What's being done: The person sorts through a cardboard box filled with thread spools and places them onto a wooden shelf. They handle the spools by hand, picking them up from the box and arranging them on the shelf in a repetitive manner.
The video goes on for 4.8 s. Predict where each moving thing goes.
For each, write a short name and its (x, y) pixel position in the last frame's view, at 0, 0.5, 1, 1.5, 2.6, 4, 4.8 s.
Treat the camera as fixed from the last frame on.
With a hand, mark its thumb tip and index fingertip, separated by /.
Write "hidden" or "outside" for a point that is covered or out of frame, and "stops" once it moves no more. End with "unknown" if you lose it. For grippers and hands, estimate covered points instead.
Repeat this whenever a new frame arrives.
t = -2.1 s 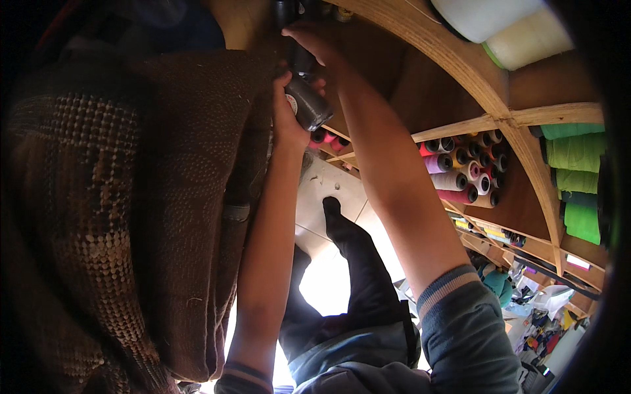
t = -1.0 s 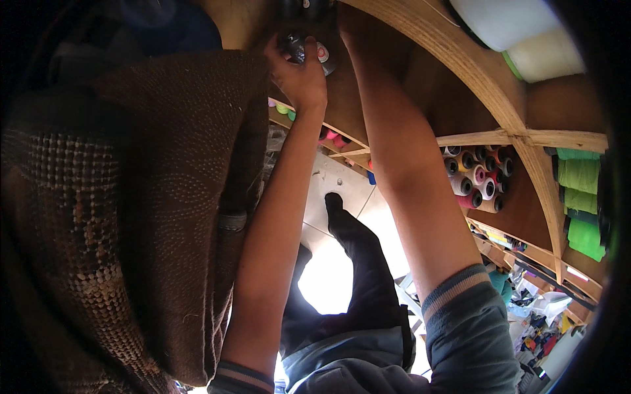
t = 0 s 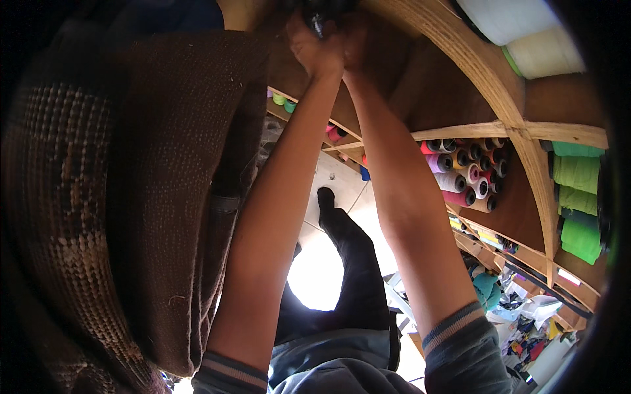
dark grey thread spool with round label: (321, 18) (366, 22) (373, 16) hidden hidden hidden hidden
left hand: (332, 23)/(304, 5) (345, 37)/(331, 16) (330, 73)/(325, 61) (301, 105)/(321, 93) (443, 345)/(438, 337) (409, 358)/(413, 354) (403, 351)/(410, 346)
right hand: (327, 23)/(341, 16) (350, 27)/(367, 26) (361, 14)/(375, 14) (303, 113)/(313, 89) (402, 379)/(417, 380) (386, 369)/(388, 367) (400, 373)/(397, 368)

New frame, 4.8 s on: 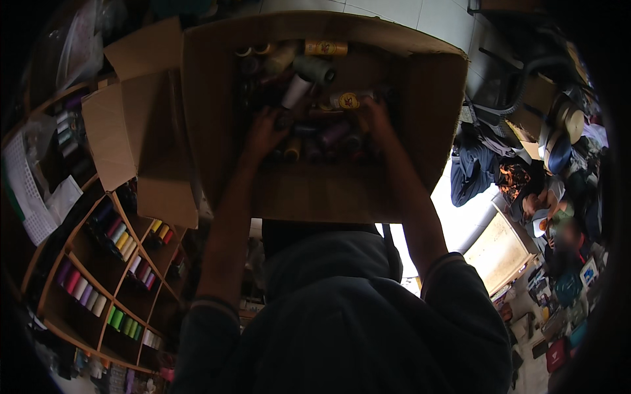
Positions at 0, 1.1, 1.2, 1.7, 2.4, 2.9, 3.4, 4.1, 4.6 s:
maroon thread spool with green label: hidden (268, 139) (261, 148) (247, 170) (238, 235) (243, 232) (245, 225) (247, 176) (231, 200)
silver grey thread spool: hidden (284, 131) (277, 135) (256, 147) (249, 201) (251, 198) (254, 192) (254, 150) (241, 167)
yellow thread spool: (351, 99) (363, 116) stops
left hand: (286, 129)/(281, 109) (256, 107)/(275, 116) (248, 114)/(268, 124) (220, 139)/(249, 147) (204, 216)/(243, 220) (209, 213)/(249, 216) (211, 205)/(251, 209) (214, 145)/(246, 151) (194, 175)/(234, 181)
right hand: (362, 95)/(361, 91) (274, 88)/(274, 79) (262, 89)/(258, 79) (281, 76)/(262, 73) (272, 141)/(263, 142) (287, 140)/(276, 146) (277, 143)/(261, 158) (279, 144)/(268, 141) (282, 129)/(273, 105)

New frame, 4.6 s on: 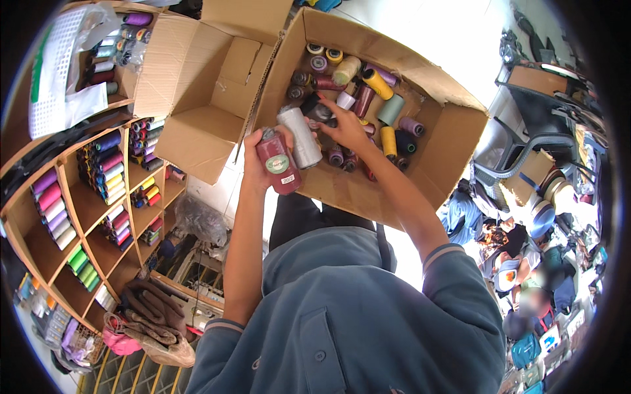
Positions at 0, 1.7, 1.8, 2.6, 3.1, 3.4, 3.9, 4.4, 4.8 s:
maroon thread spool with green label: (278, 163) (183, 312) (181, 312) (159, 300) (163, 274) (167, 268) stops
silver grey thread spool: (300, 137) (171, 299) (170, 299) (147, 290) (152, 264) (158, 259) stops
dark grey thread spool with round label: hidden (164, 289) (163, 289) (141, 284) (146, 259) (150, 253) stops
black wrapped thread spool: (321, 114) (155, 281) (153, 279) (122, 291) (124, 278) (117, 258) (104, 229) (106, 228) (110, 229)
left hand: (254, 127)/(287, 147) (177, 315)/(179, 312) (176, 315)/(177, 311) (158, 307)/(154, 298) (161, 280)/(159, 272) (166, 272)/(163, 265) stops
right hand: (322, 126)/(322, 104) (150, 238)/(169, 257) (150, 238)/(168, 255) (122, 270)/(125, 266) (123, 268)/(117, 259) (116, 255)/(111, 242) (104, 228)/(100, 220) stops

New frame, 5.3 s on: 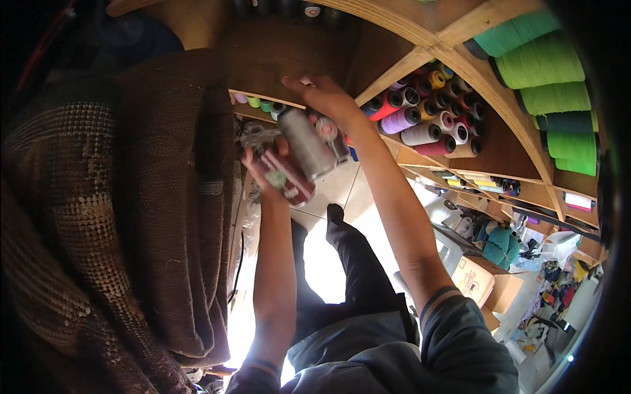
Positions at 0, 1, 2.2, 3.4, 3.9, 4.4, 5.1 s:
maroon thread spool with green label: (284, 176) (271, 94) (283, 88) (280, 96) (279, 115) (287, 132) (287, 134)
silver grey thread spool: (306, 143) (308, 51) hidden hidden hidden hidden hidden
dark grey thread spool with round label: (331, 136) (302, 84) (301, 67) (301, 72) (353, 16) (360, 18) (364, 15)
left hand: (244, 143)/(282, 146) (231, 65)/(272, 61) (244, 59)/(282, 56) (242, 61)/(281, 59) (241, 81)/(282, 79) (253, 98)/(292, 96) (252, 100)/(296, 94)
right hand: (289, 77)/(302, 87) (316, 18)/(296, 27) outside (287, 24)/(284, 29) outside outside outside

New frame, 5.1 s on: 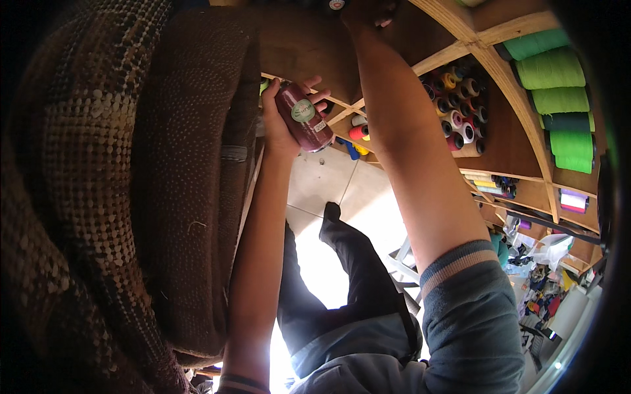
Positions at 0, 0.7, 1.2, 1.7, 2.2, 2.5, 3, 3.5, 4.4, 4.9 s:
maroon thread spool with green label: (304, 117) (302, 120) (315, 119) (310, 129) (307, 123) (304, 140) (298, 148) (296, 144) (303, 156) (298, 156)
black wrapped thread spool: hidden hidden hidden hidden hidden hidden (329, 31) (323, 26) (364, 19) (362, 16)
left hand: (272, 79)/(314, 79) (272, 81)/(314, 83) (285, 79)/(317, 84) (280, 95)/(319, 95) (271, 90)/(312, 89) (270, 106)/(314, 103) (266, 116)/(305, 111) (266, 113)/(305, 107) (272, 125)/(308, 121) (266, 125)/(302, 121)
right hand: outside outside outside outside outside outside outside (336, 0)/outside (349, 17)/(369, 8) (346, 5)/outside

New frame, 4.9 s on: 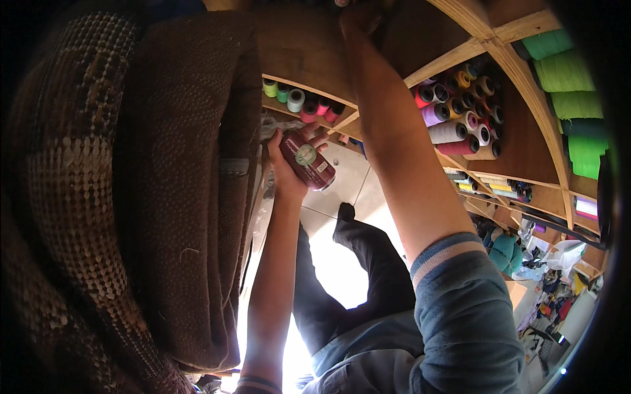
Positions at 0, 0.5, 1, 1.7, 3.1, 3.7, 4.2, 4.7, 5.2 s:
maroon thread spool with green label: (307, 161) (301, 87) (284, 21) (259, 2) hidden hidden hidden hidden hidden
left hand: (273, 129)/(311, 124) (259, 59)/(288, 59) (291, 32)/(275, 27) (288, 49)/(284, 42) (447, 314)/(448, 310) (487, 359)/(479, 355) (485, 353)/(481, 344) (448, 319)/(457, 309) (447, 319)/(454, 308)
right hand: (351, 1)/outside (309, 73)/(313, 64) (284, 38)/(298, 22) (248, 12)/outside (448, 363)/(450, 361) outside/(443, 385) outside/(443, 383) (453, 365)/(450, 352) (437, 326)/(446, 325)

